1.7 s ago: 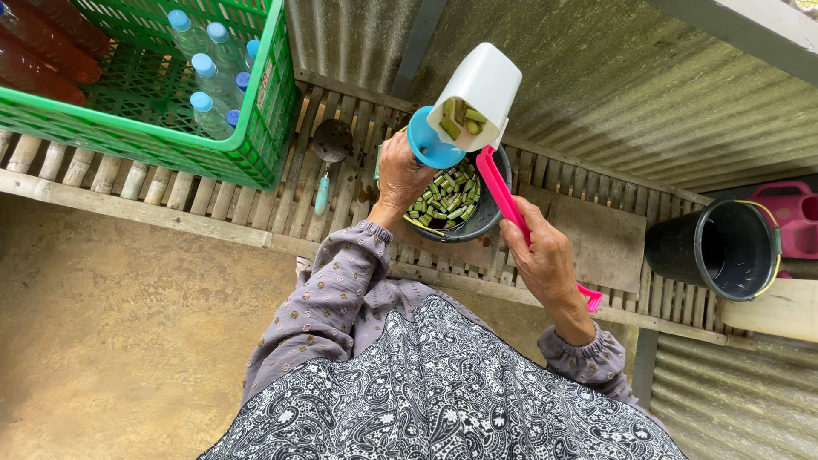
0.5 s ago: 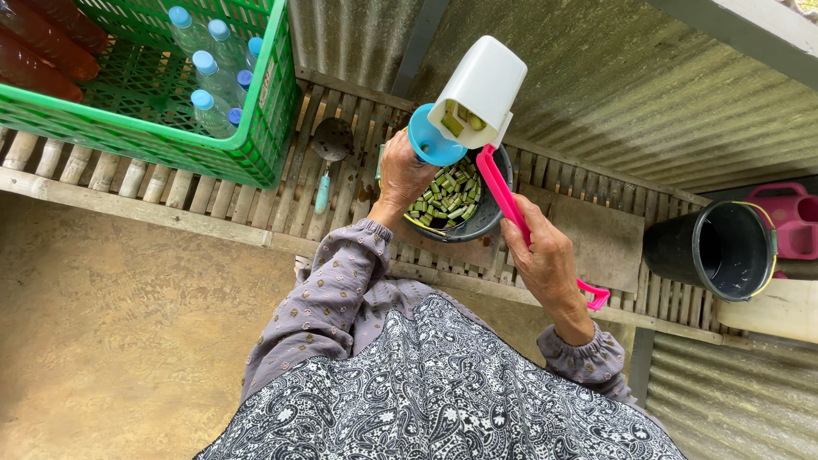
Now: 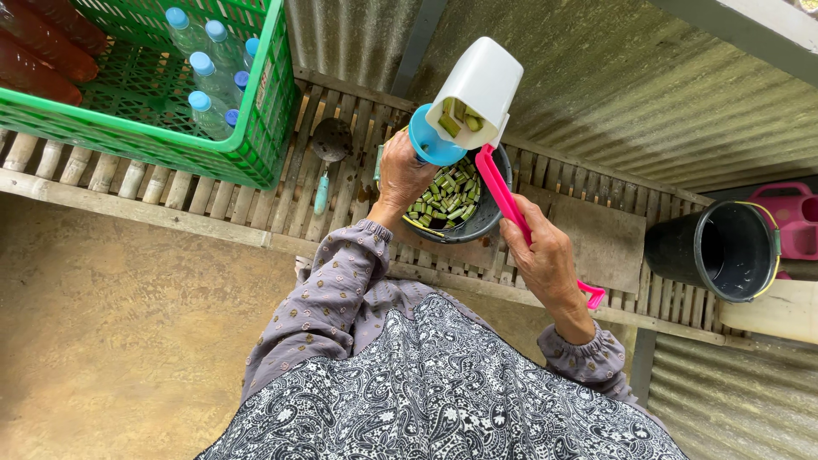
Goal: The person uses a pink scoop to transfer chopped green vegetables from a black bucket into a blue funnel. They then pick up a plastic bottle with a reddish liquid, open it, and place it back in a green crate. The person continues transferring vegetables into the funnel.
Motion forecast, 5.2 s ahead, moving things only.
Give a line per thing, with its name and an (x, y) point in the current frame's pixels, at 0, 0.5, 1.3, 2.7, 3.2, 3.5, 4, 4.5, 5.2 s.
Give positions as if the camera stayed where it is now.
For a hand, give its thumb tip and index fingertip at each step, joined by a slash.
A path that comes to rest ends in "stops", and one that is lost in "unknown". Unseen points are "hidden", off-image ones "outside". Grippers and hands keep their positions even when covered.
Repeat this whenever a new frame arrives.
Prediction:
white scoop with pink handle: (478, 105) (464, 112) (460, 117) (451, 160) (452, 173) (452, 168) (483, 146) (464, 117) (461, 115)
blue plastic funnel: (435, 139) (432, 146) (421, 154) (404, 160) (410, 158) (412, 159) (421, 155) stops
left hand: (445, 153)/(434, 135) (442, 152)/(431, 133) (445, 153)/(430, 140) (427, 172)/(412, 148) (430, 173)/(411, 150) (432, 174)/(411, 152) (434, 167)/(415, 145) (436, 164)/(418, 144) (437, 160)/(418, 150)
right hand: (502, 223)/(510, 193) (501, 225)/(507, 197) (505, 222)/(509, 193) (458, 201)/(462, 205) (462, 210)/(465, 214) (458, 208)/(462, 212) (515, 215)/(509, 205) (510, 227)/(508, 203) (496, 227)/(502, 198)

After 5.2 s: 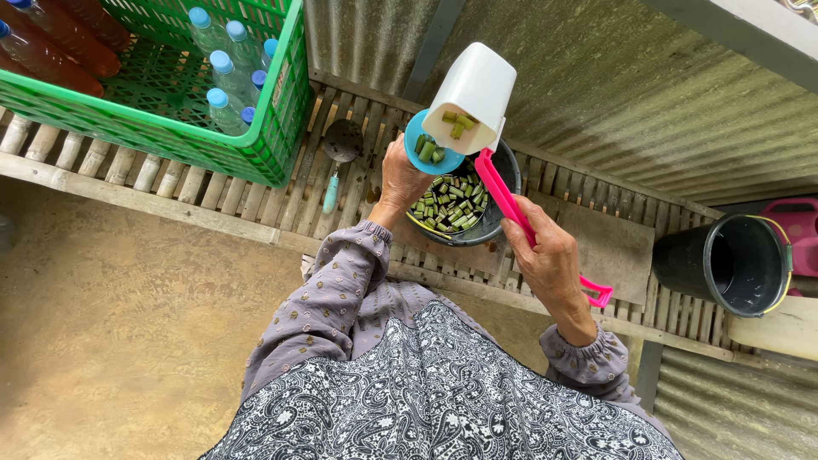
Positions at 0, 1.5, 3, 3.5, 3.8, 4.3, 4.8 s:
white scoop with pink handle: (473, 110) (472, 112) (478, 99) (466, 98) (475, 104) (487, 107) (490, 114)

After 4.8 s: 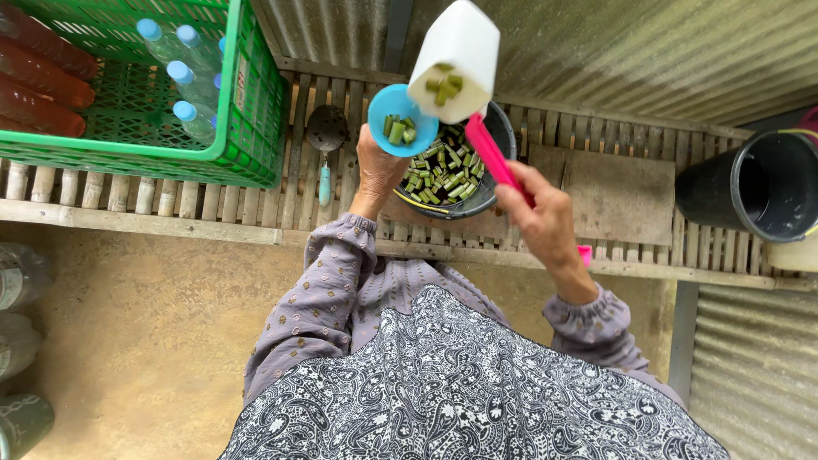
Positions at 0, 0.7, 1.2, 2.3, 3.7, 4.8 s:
white scoop with pink handle: (458, 77) (442, 143) (470, 125) (437, 73) (453, 75) (441, 71)
blue plastic funnel: (403, 121) (389, 134) (400, 123) (411, 123) (408, 118) (412, 125)
right hand: (503, 187)/(503, 162) (457, 180)/(461, 186) (505, 183)/(498, 178) (494, 192)/(498, 160) (503, 196)/(509, 164) (494, 195)/(500, 163)

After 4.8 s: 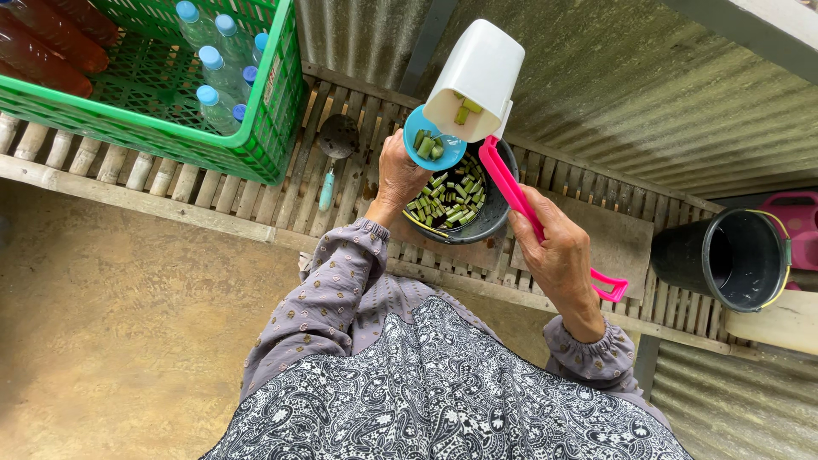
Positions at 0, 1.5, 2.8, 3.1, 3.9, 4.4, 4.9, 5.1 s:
white scoop with pink handle: (477, 93) (479, 97) (493, 136) (459, 171) (508, 134) (472, 102) stops
blue plastic funnel: (433, 141) (428, 139) (416, 139) (404, 145) (425, 140) stops
left hand: (445, 151)/(428, 146) (441, 151)/(429, 145) (432, 154)/(416, 143) (427, 160)/(416, 148) (435, 156)/(421, 145) (440, 153)/(426, 150) stops
right hand: (511, 215)/(520, 185) (512, 217)/(522, 189) (507, 203)/(510, 191) (468, 208)/(472, 211) (535, 216)/(529, 203) (511, 220)/(515, 191) (500, 214)/(508, 184) (504, 217)/(515, 187)

